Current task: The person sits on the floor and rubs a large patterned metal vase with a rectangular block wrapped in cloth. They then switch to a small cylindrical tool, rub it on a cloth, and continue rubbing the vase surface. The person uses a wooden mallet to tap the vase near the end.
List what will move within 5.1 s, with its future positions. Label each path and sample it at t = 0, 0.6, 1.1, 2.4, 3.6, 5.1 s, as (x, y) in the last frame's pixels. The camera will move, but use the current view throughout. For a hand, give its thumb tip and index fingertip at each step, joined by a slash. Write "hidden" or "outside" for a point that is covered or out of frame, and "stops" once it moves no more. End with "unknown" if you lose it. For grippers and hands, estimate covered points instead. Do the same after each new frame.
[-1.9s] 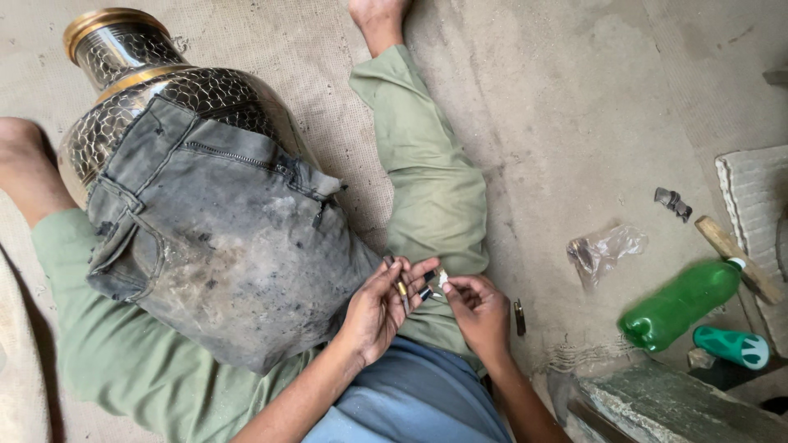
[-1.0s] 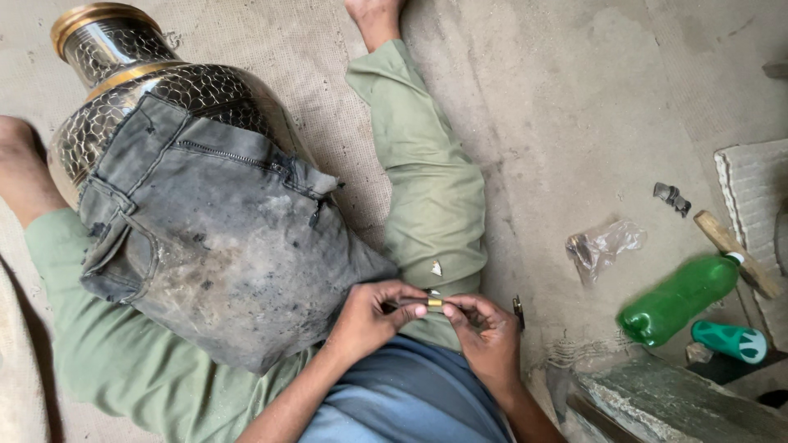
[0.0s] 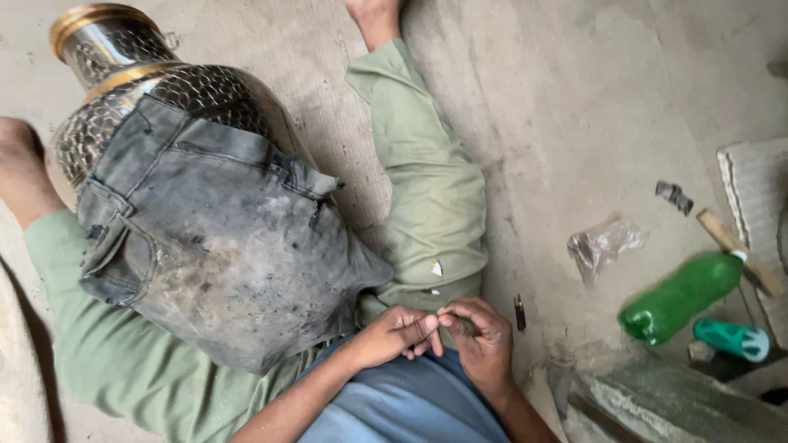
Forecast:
thin metal engraving bit: hidden hidden hidden (476, 284) (440, 297) (443, 297)
small white and gold paper scrap: (437, 268) (437, 268) (437, 268) hidden (427, 279) (427, 293)
left hand: (438, 318)/(432, 350) (443, 320)/(437, 325) (448, 325)/(440, 336) (428, 278)/(441, 266) (412, 274)/(421, 269) (425, 298)/(432, 279)
right hand: (446, 316)/(447, 309) (452, 306)/(444, 309) (472, 298)/(462, 299) (483, 274)/(476, 271) (438, 304)/(454, 292) (437, 305)/(448, 295)

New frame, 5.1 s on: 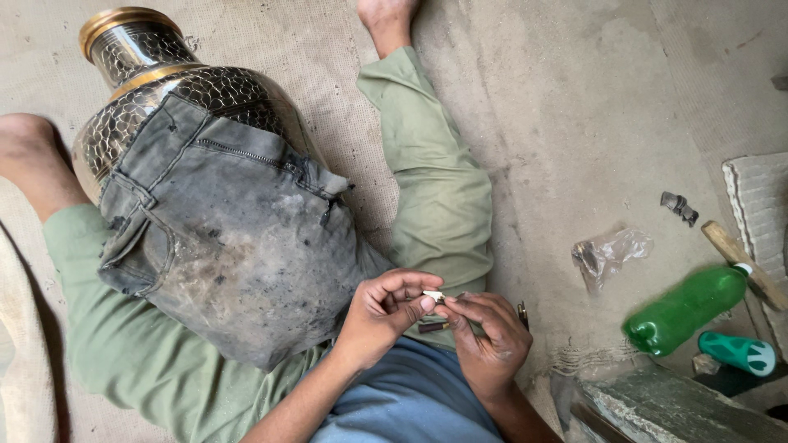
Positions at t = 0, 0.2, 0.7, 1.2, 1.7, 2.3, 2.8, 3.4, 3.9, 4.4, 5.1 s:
thin metal engraving bit: (448, 300) (448, 301) (442, 298) (444, 299) (442, 295) (442, 294) (436, 295) stops
left hand: (430, 301)/(437, 282) (427, 302)/(434, 290) (425, 292)/(431, 285) (427, 293)/(429, 287) (422, 286)/(428, 286) (429, 297)/(431, 286) (419, 286)/(428, 286) (422, 284)/(427, 285) (421, 287)/(429, 283) (426, 296)/(429, 288) (422, 289)/(423, 285)
right hand: (442, 308)/(453, 298) (442, 308)/(449, 299) (438, 302)/(451, 294) (437, 300)/(448, 291) (438, 297)/(446, 289) stops

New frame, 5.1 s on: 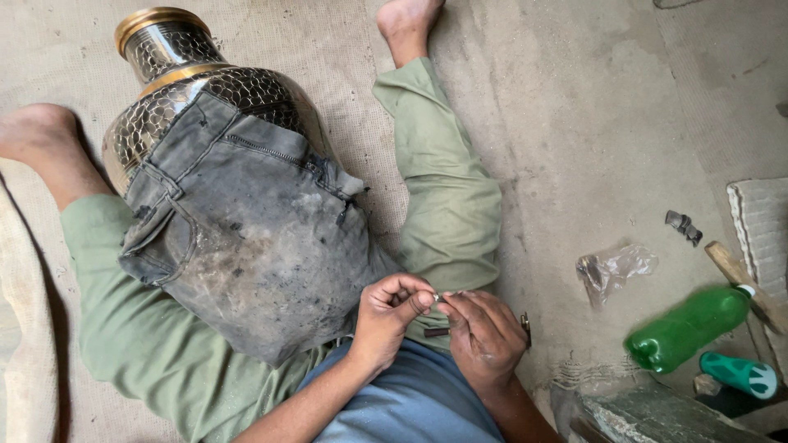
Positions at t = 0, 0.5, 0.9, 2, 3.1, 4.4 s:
slim brass-tipped tool holder: (437, 331) (437, 331) (437, 331) (437, 330) (425, 322) (405, 294)
thin metal engraving bit: (441, 299) (434, 302) (431, 301) (490, 299) (450, 323) (425, 316)
small white and gold paper scrap: (436, 298) (428, 294) (447, 295) (486, 296) (447, 319) (422, 312)
left hand: (429, 296)/(430, 291) (421, 289)/(422, 287) (424, 290)/(426, 290) (433, 341)/(425, 323) (418, 326)/(420, 308) (393, 271)/(398, 275)
right hand: (443, 300)/(453, 292) (451, 300)/(437, 293) (438, 313)/(444, 294) (490, 304)/(489, 293) (449, 333)/(452, 320) (430, 325)/(427, 313)

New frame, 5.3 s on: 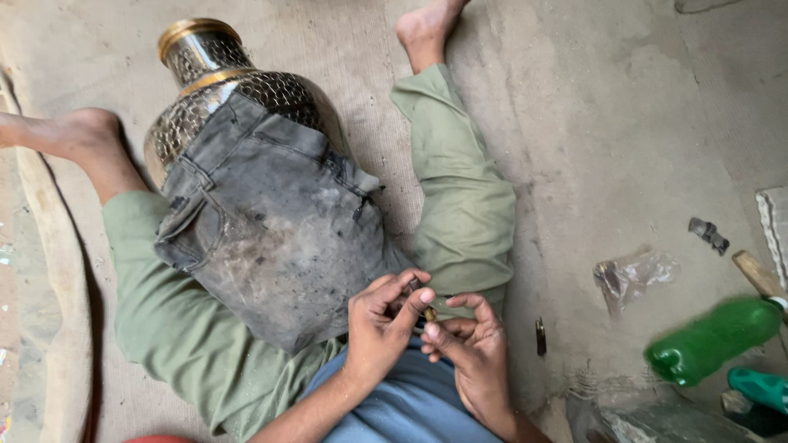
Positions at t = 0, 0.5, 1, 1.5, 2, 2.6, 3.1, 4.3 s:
slim brass-tipped tool holder: (422, 302) (414, 296) (411, 305) (264, 239) (233, 229) (263, 251) hidden hidden
thin metal engraving bit: (433, 324) (425, 324) (419, 330) (290, 260) hidden hidden hidden hidden
wooden stick mallet: hidden hidden hidden hidden hidden (470, 303) (270, 260) (537, 302)
left hand: (428, 290)/(426, 275) (420, 279)/(417, 268) (420, 300)/(415, 291) (275, 239)/(264, 213) (256, 236)/(230, 205) (273, 248)/(272, 237) (284, 265)/(289, 249) unknown
right hand: (433, 327)/(445, 303) (439, 330)/(419, 341) (424, 338)/(414, 351) (519, 310)/(522, 295) (507, 311)/(509, 298) (470, 326)/(469, 293) (405, 239)/(380, 213) (517, 320)/(531, 317)

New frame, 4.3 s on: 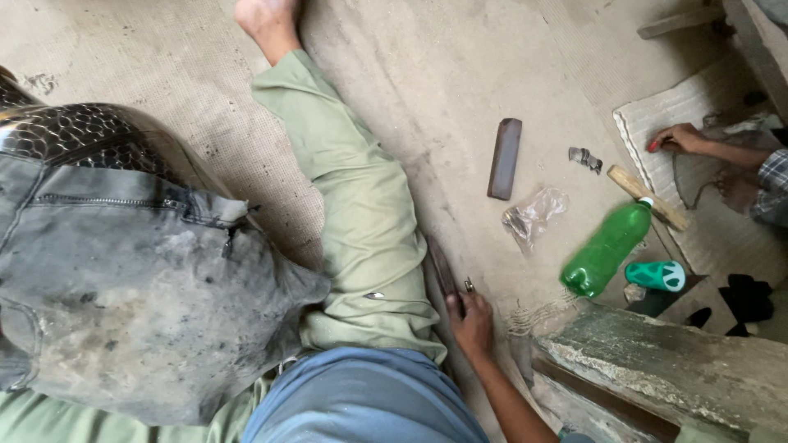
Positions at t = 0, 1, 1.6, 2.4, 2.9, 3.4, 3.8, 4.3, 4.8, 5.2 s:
slim brass-tipped tool holder: hidden (480, 285) (467, 298) stops
thick brass-tipped tool holder: (469, 288) hidden (377, 345) (348, 319) (347, 314) (343, 311) (346, 304) (336, 300) (330, 304) (325, 301)
shiny-tipped metal engraving bit: (376, 295) (376, 295) (380, 291) (384, 286) (388, 303) (372, 309) (367, 305) (359, 303) (357, 309) (351, 307)
wooden stick mallet: (445, 276) (471, 289) stops
right hand: (448, 285)/(460, 278) (466, 276)/(464, 264) (384, 333)/(368, 331) (383, 295)/(383, 280) (397, 309)/(396, 283) (383, 317)/(384, 283) (370, 316)/(367, 293) (364, 315)/(364, 275) (361, 324)/(368, 264) (378, 313)/(374, 283)

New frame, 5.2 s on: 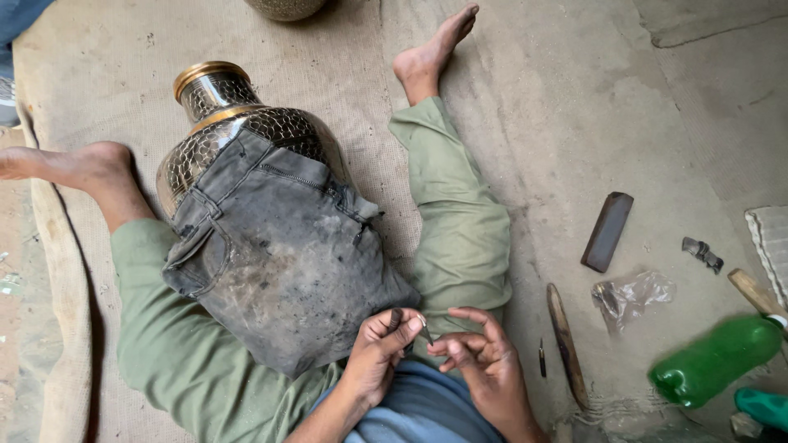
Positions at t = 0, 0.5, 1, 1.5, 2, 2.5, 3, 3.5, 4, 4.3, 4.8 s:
thick brass-tipped tool holder: (395, 320) (396, 324) (396, 341) (402, 329) (402, 323) (397, 318) (396, 314) (397, 316) (399, 325) (391, 315) (397, 325)
shiny-tipped metal engraving bit: (426, 330) (430, 332) (435, 340) (428, 337) (431, 338) (424, 345) (419, 342) (418, 344) (416, 355) (408, 351) (416, 356)
left hand: (416, 323)/(421, 323) (420, 328)/(426, 327) (427, 336)/(430, 327) (390, 299)/(403, 301) (386, 305)/(401, 296) (384, 302)/(397, 286) (385, 301)/(398, 284) (386, 304)/(386, 275) (402, 317)/(400, 295) (389, 303)/(387, 277) (397, 316)/(395, 299)
right hand: (451, 343)/(453, 313) (438, 345)/(438, 317) (444, 348)/(439, 342) (436, 346)/(430, 344) (439, 346)/(432, 344) (430, 353)/(425, 352) (426, 350)/(420, 349) (422, 351)/(416, 348) (420, 355)/(434, 331) (440, 343)/(416, 359) (420, 366)/(413, 381)

